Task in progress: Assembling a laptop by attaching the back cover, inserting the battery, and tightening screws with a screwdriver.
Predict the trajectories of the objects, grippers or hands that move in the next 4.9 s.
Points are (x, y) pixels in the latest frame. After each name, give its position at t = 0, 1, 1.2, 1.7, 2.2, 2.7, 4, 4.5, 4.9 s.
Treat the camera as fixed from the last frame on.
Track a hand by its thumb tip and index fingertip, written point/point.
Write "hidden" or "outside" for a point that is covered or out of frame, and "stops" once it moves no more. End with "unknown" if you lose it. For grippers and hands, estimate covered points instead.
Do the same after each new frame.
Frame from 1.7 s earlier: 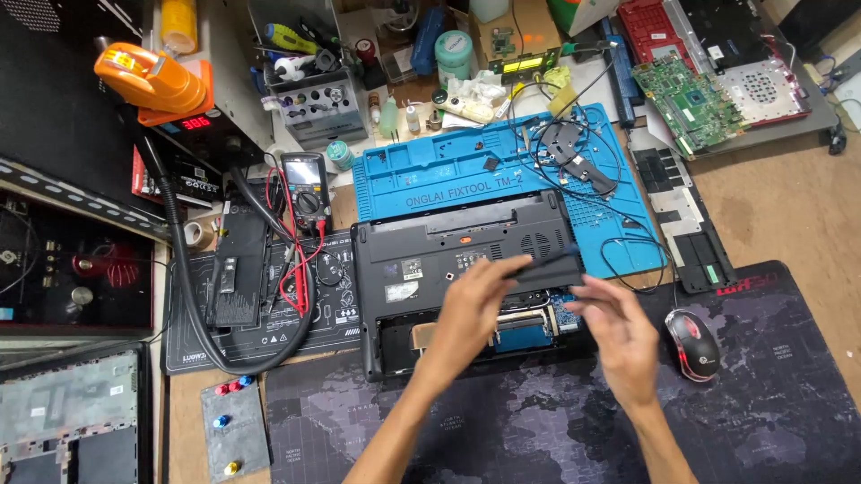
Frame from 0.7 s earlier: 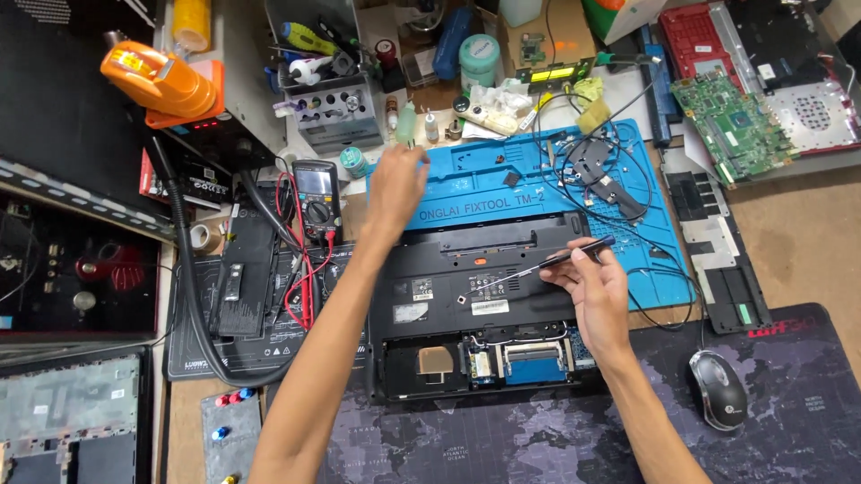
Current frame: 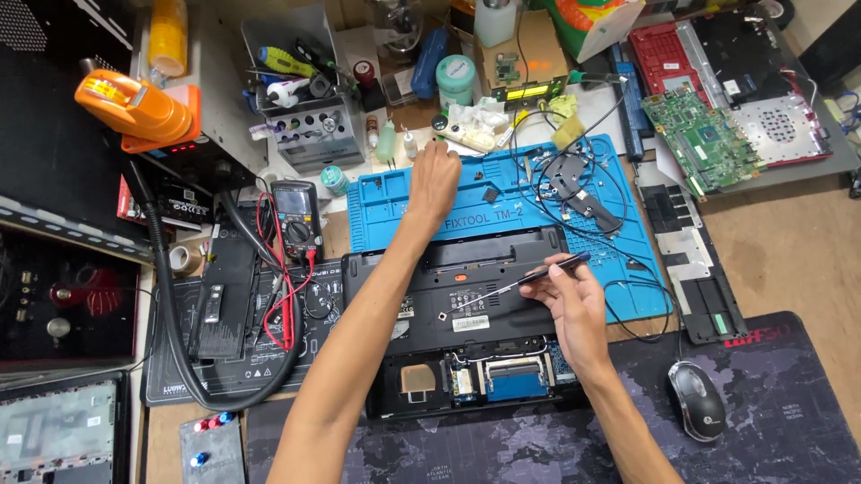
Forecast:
black screwdriver with blue cap: (530, 278) (526, 277) (526, 275) (529, 277) (529, 276) (456, 308) (449, 308) stops
left hand: (442, 167)/(449, 169) (439, 302)/(443, 297) (442, 303)/(445, 298) (444, 304)/(448, 297) (355, 319)/(342, 291) (349, 334)/(332, 292) (334, 335)/(337, 295) stops
right hand: (556, 269)/(550, 262) (556, 272)/(555, 262) (556, 273)/(555, 261) (553, 272)/(555, 258) (538, 272)/(587, 247) (466, 306)/(482, 281) (447, 309)/(466, 296) (443, 307)/(455, 298) (451, 312)/(464, 296)

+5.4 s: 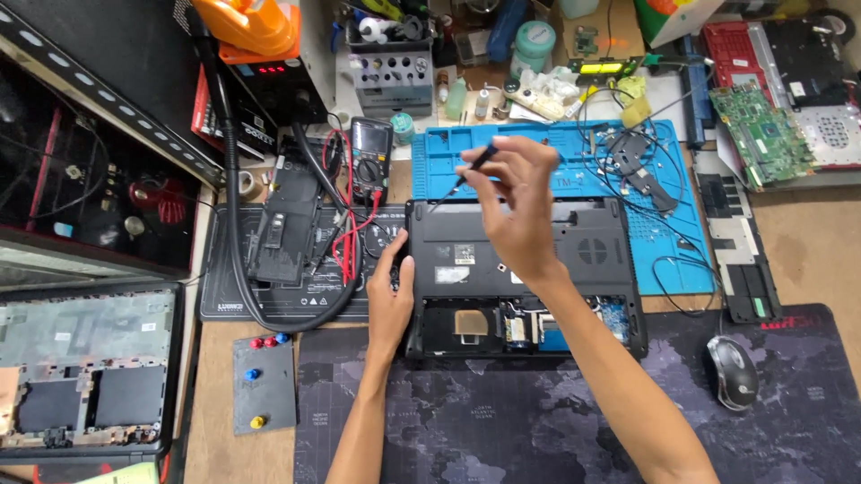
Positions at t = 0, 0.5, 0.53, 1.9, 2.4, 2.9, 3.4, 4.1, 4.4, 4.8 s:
black laptop: (522, 278) (522, 278) (522, 278) (522, 278) (522, 278) (522, 278) (522, 278) (522, 278) (514, 290) (500, 289)
black screwdriver with blue cap: (467, 172) (409, 159) (409, 160) (694, 155) (699, 163) (698, 154) (599, 160) (506, 189) (535, 191) (610, 281)
left hand: (408, 260)/(409, 232) (404, 257)/(403, 231) (404, 257)/(403, 231) (413, 260)/(414, 233) (415, 260)/(417, 233) (417, 263)/(414, 236) (518, 370)/(533, 350) (504, 364)/(519, 367) (489, 369)/(496, 382) (422, 264)/(430, 264)
right hand: (469, 171)/(496, 138) (410, 162)/(416, 130) (408, 164)/(415, 133) (697, 154)/(753, 137) (702, 160)/(745, 143) (698, 145)/(735, 135) (586, 170)/(576, 142) (503, 201)/(524, 205) (538, 203)/(557, 214) (593, 304)/(604, 297)

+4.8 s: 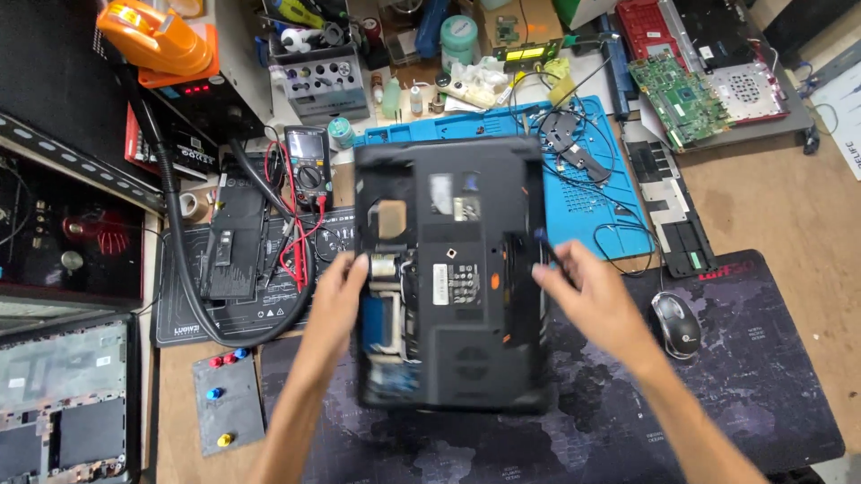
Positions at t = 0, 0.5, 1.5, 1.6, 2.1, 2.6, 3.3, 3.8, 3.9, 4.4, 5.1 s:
black laptop: (451, 276) (461, 274) (475, 280) stops
black screwdriver with blue cap: (549, 253) (514, 377) (508, 386) (509, 376) (429, 186) (277, 80) hidden hidden hidden hidden hidden
left hand: (370, 261)/(381, 260) (454, 190)/(452, 194) (366, 178)/(377, 167) (344, 196)/(357, 185) (345, 219)/(358, 207) (341, 217)/(354, 206) (342, 217)/(357, 207) (381, 223)/(387, 208) (417, 235)/(419, 213) (491, 282)/(502, 253) (485, 282)/(494, 248)
right hand: (536, 277)/(546, 269) (486, 371)/(491, 365) (485, 417)/(489, 408) (486, 409)/(494, 400) (428, 198)/(422, 190) (280, 87)/(269, 71) (290, 91)/(264, 87) (437, 242)/(429, 219) (465, 252)/(463, 227) (643, 207)/(653, 193) (657, 205)/(655, 190)

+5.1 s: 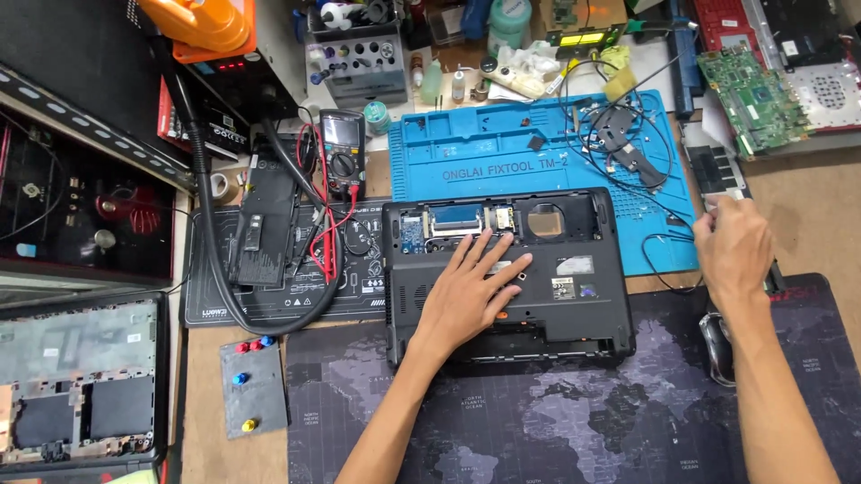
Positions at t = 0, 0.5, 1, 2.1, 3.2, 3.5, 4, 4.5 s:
long black laptop cover panel: (728, 204) (719, 176) (515, 260) (496, 221) stops
left hand: (518, 288)/(531, 254) (515, 288)/(521, 256) (426, 264)/(416, 267) (391, 236)/(393, 213) (402, 248)/(400, 219) (403, 252)/(403, 218) (403, 253)/(410, 222) (405, 255)/(412, 223)
right hand: (712, 216)/(711, 199) (770, 219)/(764, 197) (580, 248)/(550, 239) (490, 264)/(481, 216) (485, 252)/(473, 215) stops

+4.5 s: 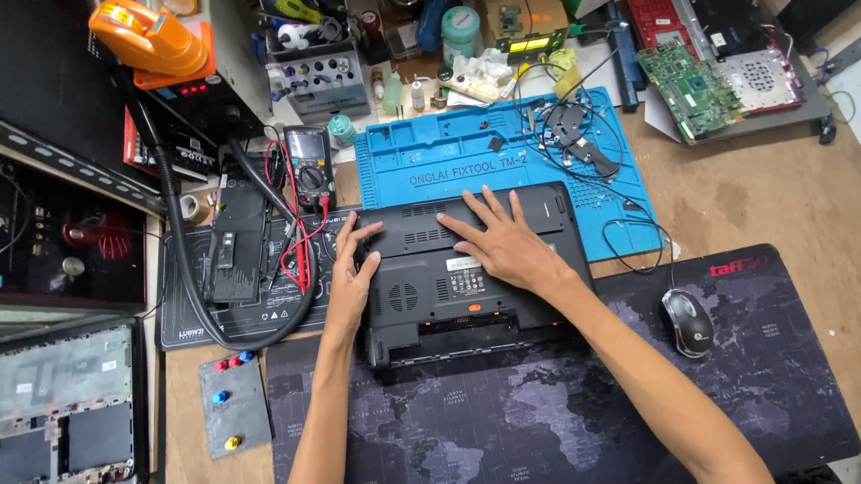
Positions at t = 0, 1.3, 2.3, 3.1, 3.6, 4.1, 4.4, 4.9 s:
black screwdriver with blue cap: hidden hidden hidden hidden hidden hidden (283, 91) (470, 195)
left hand: (377, 257)/(382, 226) (375, 250)/(373, 223) (381, 243)/(378, 217) (431, 273)/(450, 241) (363, 223)/(376, 207) stops
right hand: (454, 245)/(436, 216) (449, 246)/(432, 217) (473, 237)/(444, 221) (479, 253)/(484, 215) (450, 233)/(463, 223) (283, 135)/(248, 102) (297, 122)/(264, 91) (468, 148)/(486, 114)

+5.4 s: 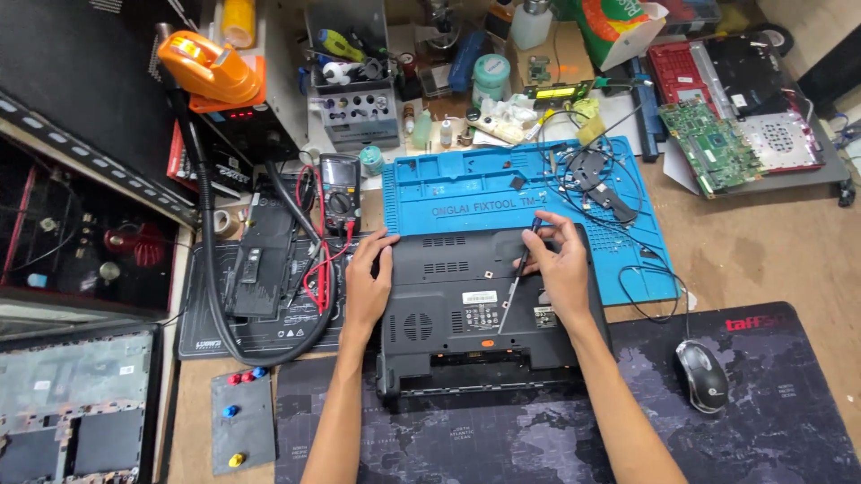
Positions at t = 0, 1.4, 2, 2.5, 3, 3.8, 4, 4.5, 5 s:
small clear dropper bottle: (445, 133) (445, 133) (445, 133) (441, 123) (436, 113) (456, 108) stops
left hand: (386, 248)/(400, 237) (479, 165)/(477, 160) (478, 163)/(478, 153) (474, 166)/(462, 147) (475, 169)/(466, 149) (469, 163)/(471, 162) (466, 167)/(470, 169) (462, 203)/(459, 207) (452, 306)/(453, 298)
right hand: (528, 233)/(537, 213) (527, 229)/(533, 210) (529, 230)/(533, 210) (530, 230)/(532, 211) (531, 231)/(531, 212) (530, 230)/(530, 212) (530, 232)/(531, 212) (536, 237)/(547, 209) (550, 257)/(579, 246)

